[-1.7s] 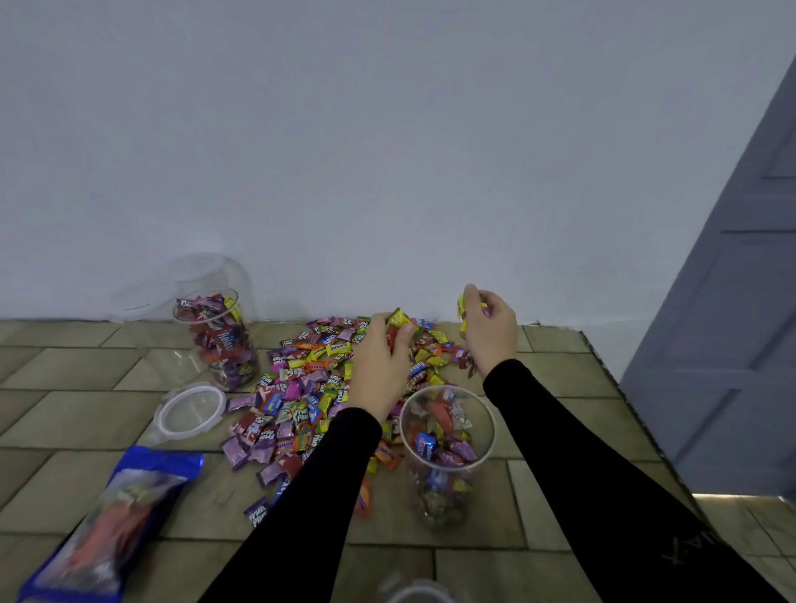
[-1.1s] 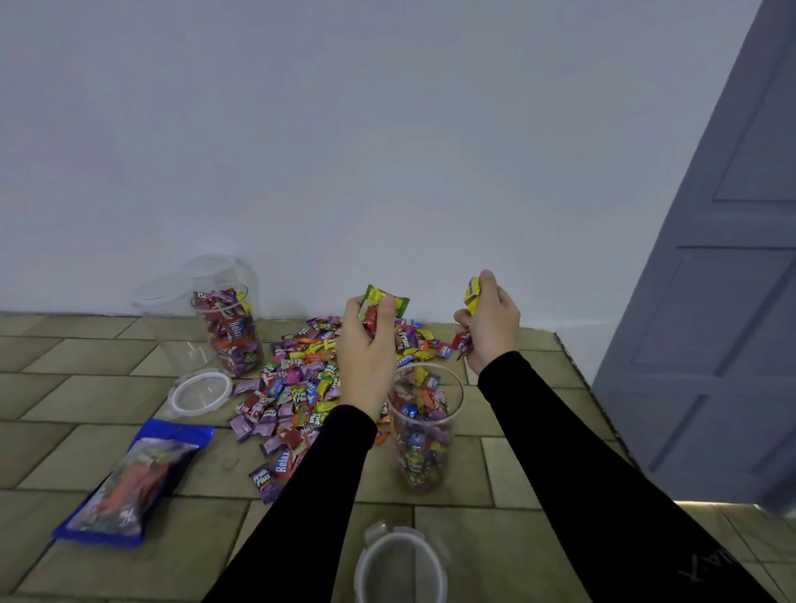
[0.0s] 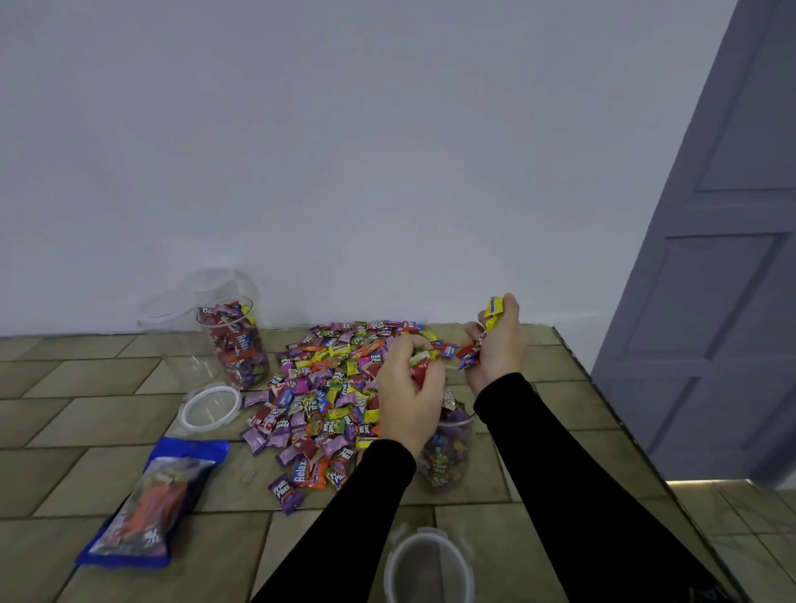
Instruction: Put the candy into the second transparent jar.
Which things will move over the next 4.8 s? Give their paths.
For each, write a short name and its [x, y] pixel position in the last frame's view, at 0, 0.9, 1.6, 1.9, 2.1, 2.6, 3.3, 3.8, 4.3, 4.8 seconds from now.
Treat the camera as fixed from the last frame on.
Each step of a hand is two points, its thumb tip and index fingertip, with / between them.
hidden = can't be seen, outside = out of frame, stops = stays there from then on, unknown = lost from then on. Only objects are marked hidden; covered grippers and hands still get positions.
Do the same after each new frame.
handful of mostly yellow candies: [489, 320] [482, 320] [466, 333] [462, 339] [451, 363] [435, 396] hidden hidden hidden hidden
left hand: [436, 360]/[437, 354] [401, 350]/[445, 365] [399, 355]/[443, 368] [402, 353]/[443, 365] [403, 350]/[444, 367] [406, 351]/[442, 365] [407, 357]/[445, 372] [401, 379]/[389, 373] [400, 379]/[391, 361] [385, 351]/[381, 344]
right hand: [503, 296]/[491, 316] [500, 294]/[485, 315] [467, 298]/[461, 320] [451, 316]/[457, 326] [433, 329]/[442, 337] [437, 371]/[424, 365] [426, 386]/[421, 374] [437, 363]/[440, 361] [412, 379]/[398, 356] [422, 347]/[411, 337]

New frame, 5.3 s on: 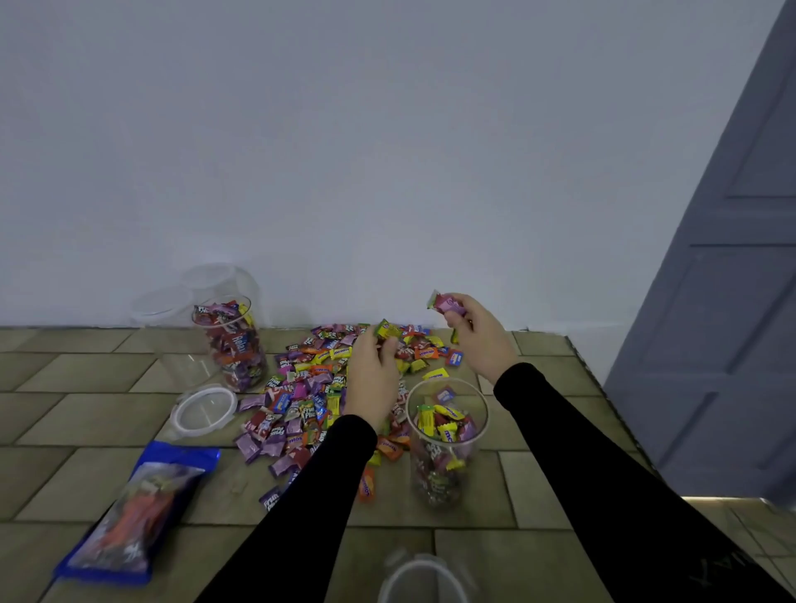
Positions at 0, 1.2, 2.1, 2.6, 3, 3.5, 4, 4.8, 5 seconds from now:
handful of yellow and green candies: [387, 334] [410, 345] hidden hidden hidden hidden hidden hidden hidden
handful of pink and red candies: [448, 306] [491, 317] [489, 324] [460, 345] [444, 356] [444, 390] hidden hidden hidden
left hand: [392, 333]/[382, 322] [419, 344]/[430, 364] [398, 359]/[446, 375] [394, 364]/[448, 380] [401, 364]/[446, 377] [398, 365]/[446, 381] [403, 360]/[445, 375] [379, 361]/[424, 376] [381, 373]/[399, 375]
right hand: [448, 310]/[442, 297] [491, 321]/[480, 319] [486, 325]/[472, 332] [454, 343]/[437, 358] [442, 348]/[432, 372] [443, 366]/[428, 366] [443, 420]/[419, 392] [420, 336]/[417, 327] [445, 333]/[436, 338]

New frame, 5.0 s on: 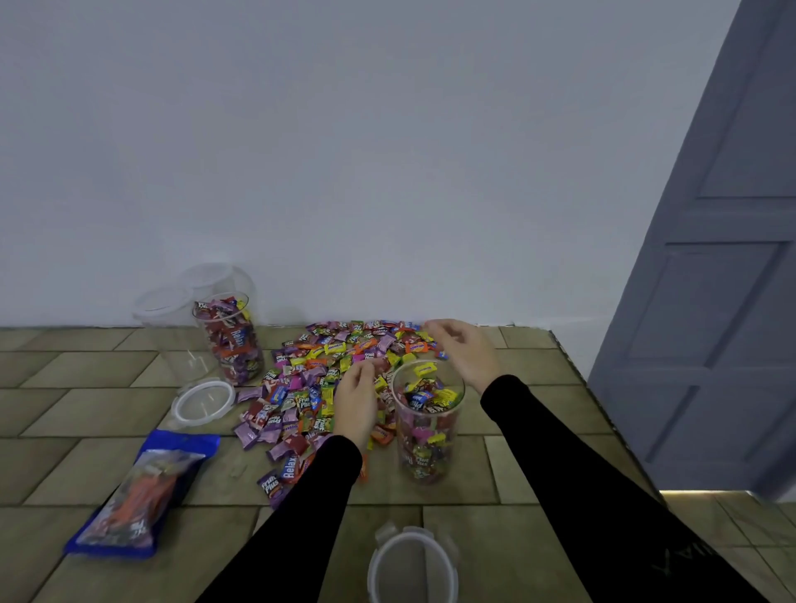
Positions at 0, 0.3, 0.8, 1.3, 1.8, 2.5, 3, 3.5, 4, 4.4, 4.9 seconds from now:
handful of mixed wrapped candies: hidden hidden hidden hidden [377, 369] [378, 332] [391, 343] [392, 350] [427, 390] hidden hidden
handful of orange, blue and yellow candies: hidden hidden hidden hidden [422, 358] [445, 313] [451, 328] [456, 338] [454, 342] [446, 340] [430, 347]
left hand: [371, 362]/[388, 364] [397, 392]/[389, 368] [403, 389]/[397, 368] [395, 380]/[390, 381] [379, 373]/[383, 370] [382, 322]/[388, 314] [400, 329]/[402, 316] [406, 340]/[400, 311] [419, 359]/[422, 331] [381, 346]/[413, 349] [384, 351]/[433, 362]
right hand: [430, 323]/[423, 329] [419, 365]/[419, 362] [410, 368]/[416, 345] [407, 363]/[412, 354] [416, 353]/[422, 366] [442, 278]/[444, 305] [465, 289]/[453, 316] [472, 299]/[456, 321] [471, 300]/[456, 320] [458, 299]/[448, 323] [423, 330]/[451, 345]

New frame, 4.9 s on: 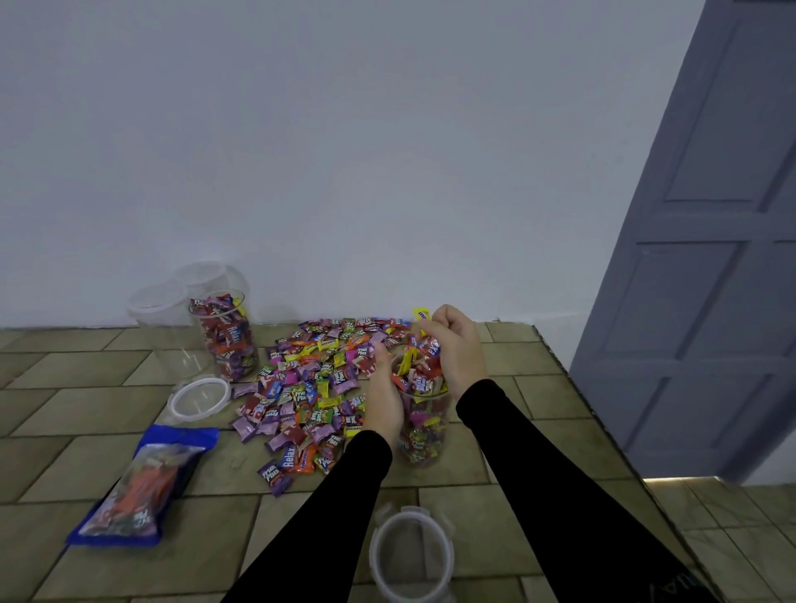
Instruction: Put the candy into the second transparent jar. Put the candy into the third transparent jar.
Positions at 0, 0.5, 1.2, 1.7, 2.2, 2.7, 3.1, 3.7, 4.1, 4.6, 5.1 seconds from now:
clear plastic jar with candy: [422, 408] [422, 408] [422, 408] [422, 408] [422, 408] [422, 408] [422, 408] [418, 404] [410, 410] [349, 371] [281, 282]
round clear clip-on lid: [412, 556] [412, 556] [412, 556] [412, 556] [412, 556] [412, 556] [412, 556] [412, 556] [424, 525] [404, 447] [332, 356]
handful of orange, blue and yellow candies: [425, 336] [414, 353] [422, 370] [421, 373] hidden hidden hidden hidden hidden hidden hidden
left hand: [381, 341]/[428, 351] [384, 342]/[426, 353] [380, 344]/[420, 361] [383, 341]/[415, 382] [388, 349]/[420, 363] [391, 352]/[421, 385] [381, 352]/[424, 365] [442, 417]/[406, 364] [437, 422]/[393, 367] [375, 362]/[339, 325] [302, 274]/[269, 247]
right hand: [418, 320]/[445, 334] [394, 358]/[396, 352] [401, 375]/[394, 358] [427, 367]/[412, 356] [416, 369]/[409, 368] [401, 375]/[401, 355] [445, 334]/[439, 338] [412, 508]/[428, 490] [430, 496]/[433, 491] [410, 427]/[419, 424] [349, 341]/[358, 352]

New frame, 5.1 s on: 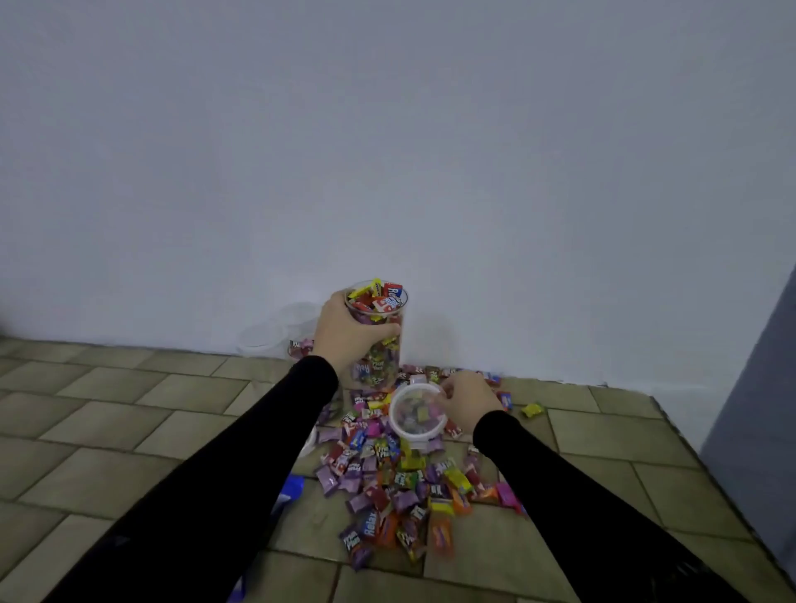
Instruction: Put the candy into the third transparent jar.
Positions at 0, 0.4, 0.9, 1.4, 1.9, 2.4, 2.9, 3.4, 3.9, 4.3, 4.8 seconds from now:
clear plastic jar with candy: [376, 333] [367, 320] [360, 334] [357, 343] stops
round clear clip-on lid: [418, 412] [348, 431] [307, 476] [329, 466] [306, 471] [326, 462] stops
empty clear plastic jar: [266, 358] [266, 358] [266, 358] [266, 358] [266, 358] [266, 358] [270, 379] [267, 378] [267, 380] [357, 404] [489, 465]
round clear clip-on lid: [262, 334] [262, 334] [262, 334] [262, 334] [262, 334] [262, 334] [260, 337] [256, 338] [250, 327] [346, 355] [495, 423]
left hand: [398, 328]/[367, 298] [385, 312]/[350, 280] [373, 328]/[341, 305] [373, 328]/[339, 308] [370, 332]/[343, 326] [357, 305]/[323, 288] [263, 366]/[217, 342] [267, 380]/[234, 352] [272, 375]/[222, 346] [381, 408]/[336, 372] [526, 501]/[486, 435]
right hand: [438, 398]/[447, 412] [359, 415]/[380, 419] [324, 456]/[340, 456] [341, 437]/[353, 434] [324, 445]/[335, 442] [331, 429]/[337, 428] [278, 335]/[273, 327] [269, 339]/[269, 340] [257, 352]/[264, 327] [348, 379]/[357, 355] [504, 464]/[516, 435]

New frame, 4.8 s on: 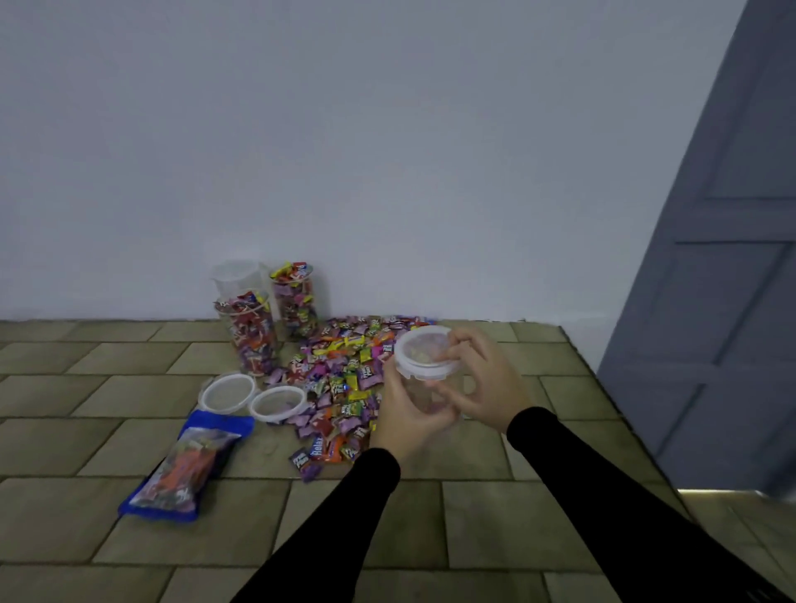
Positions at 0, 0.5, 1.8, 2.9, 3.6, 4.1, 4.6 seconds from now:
empty clear plastic jar: [427, 392] [440, 406] [450, 418] [441, 416] [453, 407] stops
round clear clip-on lid: [427, 349] [443, 370] [455, 388] [438, 374] [518, 366] [526, 464] [519, 469]
left hand: [452, 409]/[419, 359] [470, 425]/[436, 371] [472, 450]/[462, 399] [468, 451]/[459, 412] [467, 454]/[451, 388] [473, 452]/[451, 388] [474, 455]/[452, 388]
right hand: [431, 377]/[442, 354] [463, 348]/[463, 350] [412, 357]/[431, 367] [389, 397]/[412, 377] [529, 327]/[523, 343] [543, 426]/[536, 422] [528, 425]/[524, 432]

